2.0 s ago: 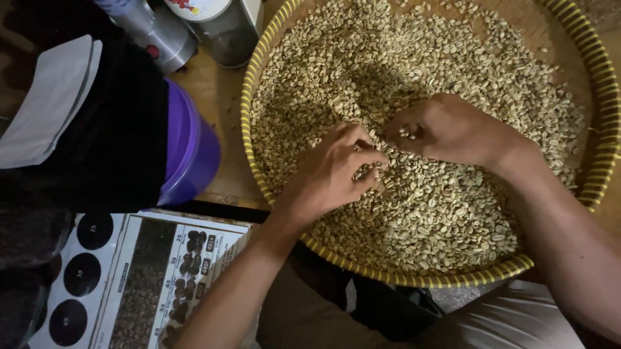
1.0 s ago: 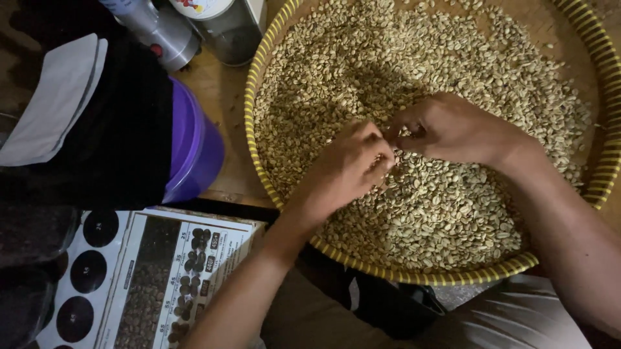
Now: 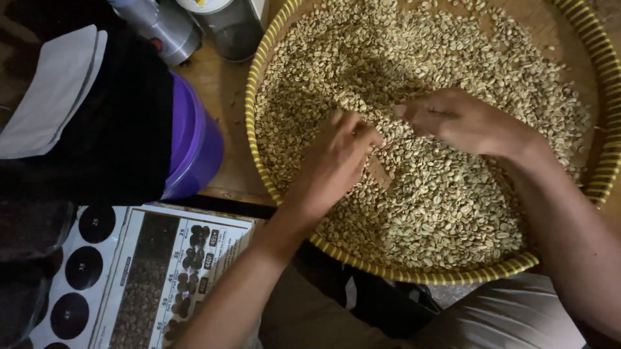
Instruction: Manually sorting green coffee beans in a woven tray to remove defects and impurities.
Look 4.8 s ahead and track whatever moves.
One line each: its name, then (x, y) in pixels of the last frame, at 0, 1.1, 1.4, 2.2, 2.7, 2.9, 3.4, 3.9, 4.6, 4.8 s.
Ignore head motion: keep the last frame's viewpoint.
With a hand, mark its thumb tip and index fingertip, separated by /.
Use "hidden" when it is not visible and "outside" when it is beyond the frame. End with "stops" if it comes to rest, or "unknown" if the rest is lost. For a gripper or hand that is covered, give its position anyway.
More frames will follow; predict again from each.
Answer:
left hand: (358, 144)/(375, 140) (375, 156)/(382, 151) (385, 157)/(383, 157) (376, 136)/(373, 133) (381, 157)/(395, 155) (377, 159)/(381, 156) (376, 133)/(377, 125) (357, 145)/(368, 147) (395, 172)/(388, 161) (360, 145)/(371, 136)
right hand: (412, 115)/(411, 136) (414, 153)/(401, 151) (406, 159)/(399, 156) (396, 146)/(395, 140) (429, 89)/(442, 121) (411, 104)/(408, 127) (399, 129)/(395, 136) (417, 105)/(446, 127) (413, 120)/(408, 124) (422, 143)/(409, 137)

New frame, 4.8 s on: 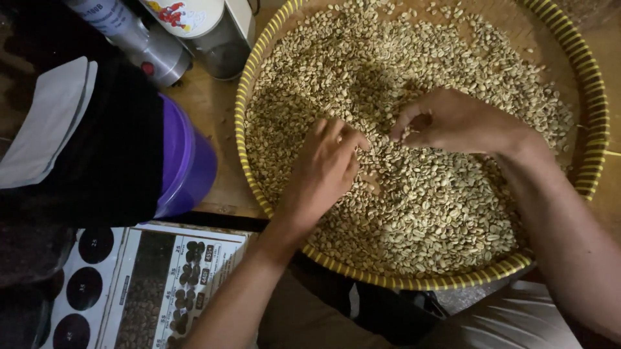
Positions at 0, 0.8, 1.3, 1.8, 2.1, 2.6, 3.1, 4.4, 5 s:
left hand: (349, 153)/(358, 144) (356, 153)/(363, 149) (349, 162)/(357, 146) (342, 149)/(353, 132) (344, 147)/(354, 139) (356, 155)/(358, 146) (355, 155)/(357, 149) (335, 138)/(343, 123) (345, 151)/(359, 141)
right hand: (409, 148)/(396, 143) (381, 175)/(378, 156) (394, 151)/(385, 148) (401, 149)/(384, 150) (392, 151)/(379, 149) (397, 179)/(382, 171) (398, 164)/(386, 170) (362, 158)/(375, 163) (437, 79)/(443, 100)

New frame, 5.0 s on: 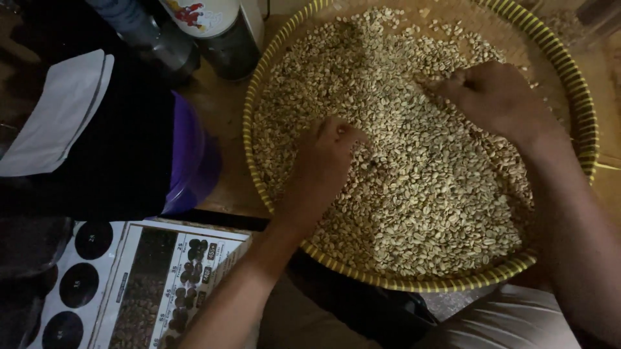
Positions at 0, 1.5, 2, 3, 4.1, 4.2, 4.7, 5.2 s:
left hand: (349, 151)/(364, 142) (376, 169)/(387, 151) (375, 174)/(376, 169) (379, 179)/(378, 175) (365, 168)/(384, 158) (364, 156)/(377, 147) (373, 168)/(386, 151) (392, 186)/(401, 163)
right hand: (439, 84)/(443, 105) (429, 117)/(411, 120) (411, 183)/(400, 175) (405, 191)/(404, 187) (423, 121)/(434, 148) (421, 131)/(419, 147) (422, 136)/(400, 147) (432, 134)/(419, 150)

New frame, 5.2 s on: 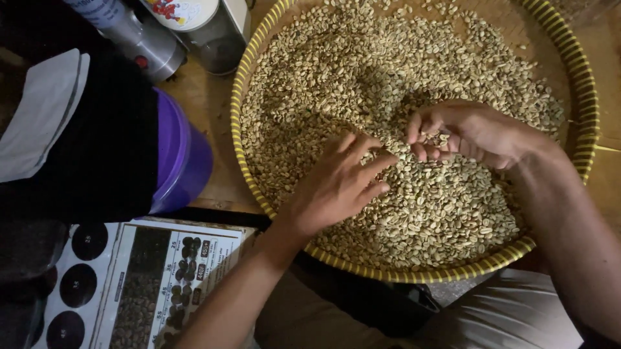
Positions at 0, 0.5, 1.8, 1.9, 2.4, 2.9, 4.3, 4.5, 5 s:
handful of defective coffee beans: (437, 141) (434, 143) hidden hidden hidden hidden (516, 126) (507, 122) (535, 114)
left hand: (386, 182)/(394, 158) (377, 180)/(384, 180) (375, 158)/(374, 150) (376, 160)/(372, 151) (413, 226)/(424, 186) (358, 162)/(372, 147) (355, 149)/(364, 137) (363, 150)/(372, 135) (371, 139)/(380, 128)
right hand: (426, 127)/(413, 143) (417, 122)/(393, 128) (397, 159)/(394, 164) (397, 162)/(390, 165) (426, 104)/(434, 131) (433, 135)/(424, 139) (521, 83)/(516, 75) (540, 77)/(508, 71) (562, 97)/(552, 81)

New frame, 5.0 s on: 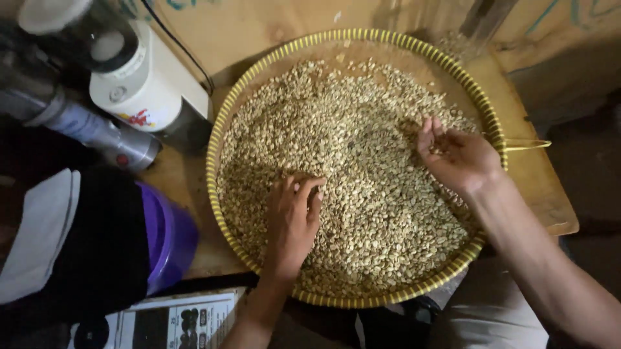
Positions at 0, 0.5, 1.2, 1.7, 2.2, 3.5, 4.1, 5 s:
left hand: (318, 192)/(323, 182) (327, 190)/(327, 175) (327, 202)/(329, 185) (329, 205)/(328, 188) (292, 191)/(257, 164) (288, 126)/(304, 130) (307, 137)/(333, 138) (346, 207)/(330, 170)
right hand: (454, 132)/(442, 123) outside outside outside (350, 83)/(345, 87) (378, 98)/(367, 106) (369, 134)/(362, 126) (361, 220)/(345, 186)

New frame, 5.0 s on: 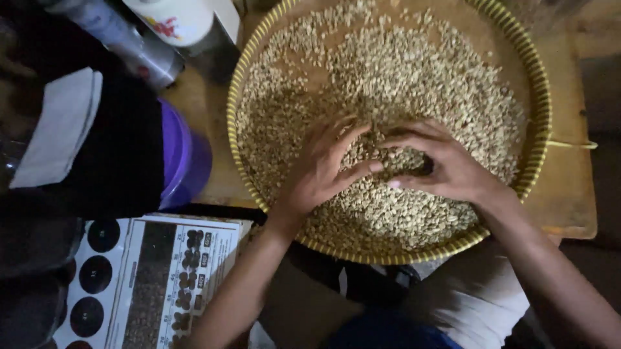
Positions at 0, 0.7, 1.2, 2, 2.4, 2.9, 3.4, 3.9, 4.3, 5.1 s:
left hand: (382, 167)/(372, 123) (363, 154)/(372, 146) (355, 150)/(366, 135) (356, 150)/(364, 135) (381, 173)/(381, 153) (386, 177)/(384, 162) (373, 167)/(381, 156) (362, 158)/(371, 145) (360, 153)/(365, 136) (355, 150)/(362, 138)
right hand: (390, 183)/(383, 145) (398, 174)/(395, 159) (394, 179)/(393, 163) (375, 196)/(378, 178) (442, 124)/(426, 117) (436, 116)/(413, 108) (412, 158)/(417, 150) (418, 181)/(418, 172) (399, 183)/(396, 183) (428, 160)/(421, 168)

